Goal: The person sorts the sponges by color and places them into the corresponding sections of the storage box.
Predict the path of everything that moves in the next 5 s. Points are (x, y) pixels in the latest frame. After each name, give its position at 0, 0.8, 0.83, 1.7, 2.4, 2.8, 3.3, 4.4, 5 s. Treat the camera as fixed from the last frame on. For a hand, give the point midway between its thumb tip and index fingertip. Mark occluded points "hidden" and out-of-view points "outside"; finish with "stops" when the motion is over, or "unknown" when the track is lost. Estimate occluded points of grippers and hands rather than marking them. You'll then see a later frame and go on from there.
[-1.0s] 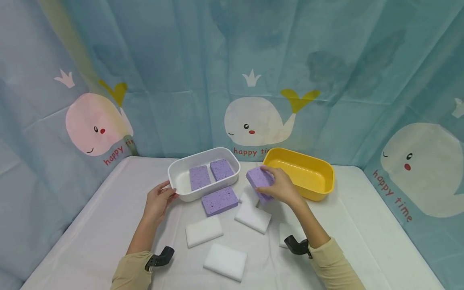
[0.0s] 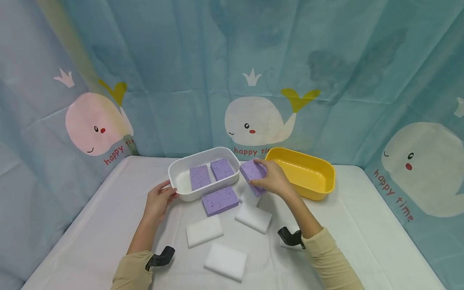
purple sponge: (253, 177) (245, 172) (245, 172) (235, 165) (225, 161) (223, 161) (223, 167) stops
right hand: (248, 171) (239, 167) (238, 167) (228, 160) (220, 156) (216, 155) (214, 153) (216, 164) (219, 175)

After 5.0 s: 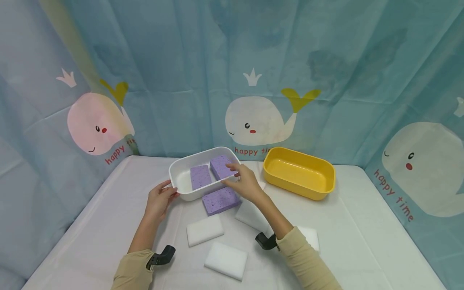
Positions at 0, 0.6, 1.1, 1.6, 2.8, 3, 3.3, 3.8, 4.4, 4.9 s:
right hand: (219, 175) (219, 185) (217, 194) (217, 199) (218, 200) (218, 200) (218, 200) (221, 198) (217, 204) (219, 199)

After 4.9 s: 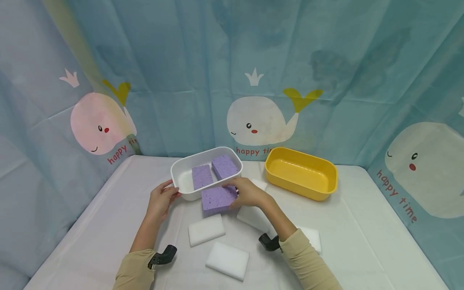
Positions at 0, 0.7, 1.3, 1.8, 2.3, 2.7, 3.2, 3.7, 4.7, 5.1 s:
purple sponge: (220, 200) (210, 185) (204, 176) (199, 171) (197, 175) stops
right hand: (221, 199) (212, 187) (204, 180) (197, 176) (197, 171) (198, 170) (208, 167) (222, 166) (252, 169) (265, 170)

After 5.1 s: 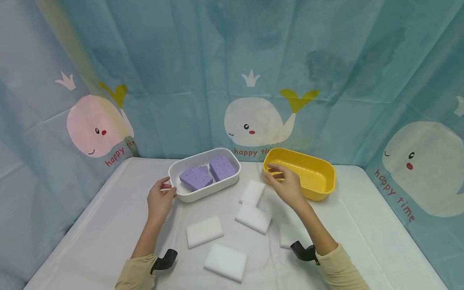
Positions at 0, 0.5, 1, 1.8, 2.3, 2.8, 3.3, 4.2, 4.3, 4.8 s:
white sponge: (204, 232) (204, 232) (204, 232) (204, 232) (204, 232) (204, 232) (205, 231) (205, 228) (206, 227) (215, 213)
left hand: (164, 184) (175, 180) (187, 184) (203, 204) (206, 217) (206, 225) (205, 231) (206, 226) (207, 225) (215, 211)
right hand: (262, 171) (278, 171) (294, 173) (322, 173) (331, 177) (333, 181) stops

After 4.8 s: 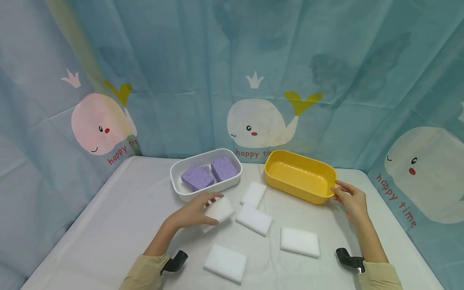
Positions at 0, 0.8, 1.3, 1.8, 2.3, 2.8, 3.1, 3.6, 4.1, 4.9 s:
white sponge: (216, 213) (236, 194) (245, 187) (254, 182) (263, 174) (273, 169) (278, 166) (286, 163) (288, 161) (284, 173)
left hand: (216, 212) (235, 191) (244, 185) (252, 179) (261, 173) (271, 167) (276, 166) (283, 162) (286, 159) (282, 159)

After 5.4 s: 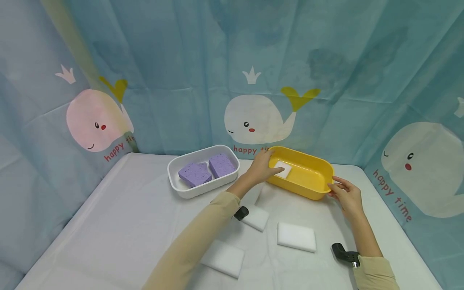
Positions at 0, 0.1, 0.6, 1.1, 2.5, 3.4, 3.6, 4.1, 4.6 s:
white sponge: (223, 259) (223, 259) (223, 259) (223, 259) (223, 259) (224, 255) (226, 251) (236, 238) (244, 226)
left hand: (275, 160) (274, 162) (273, 173) (264, 184) (234, 252) (231, 258) (233, 253) (241, 237) (249, 225)

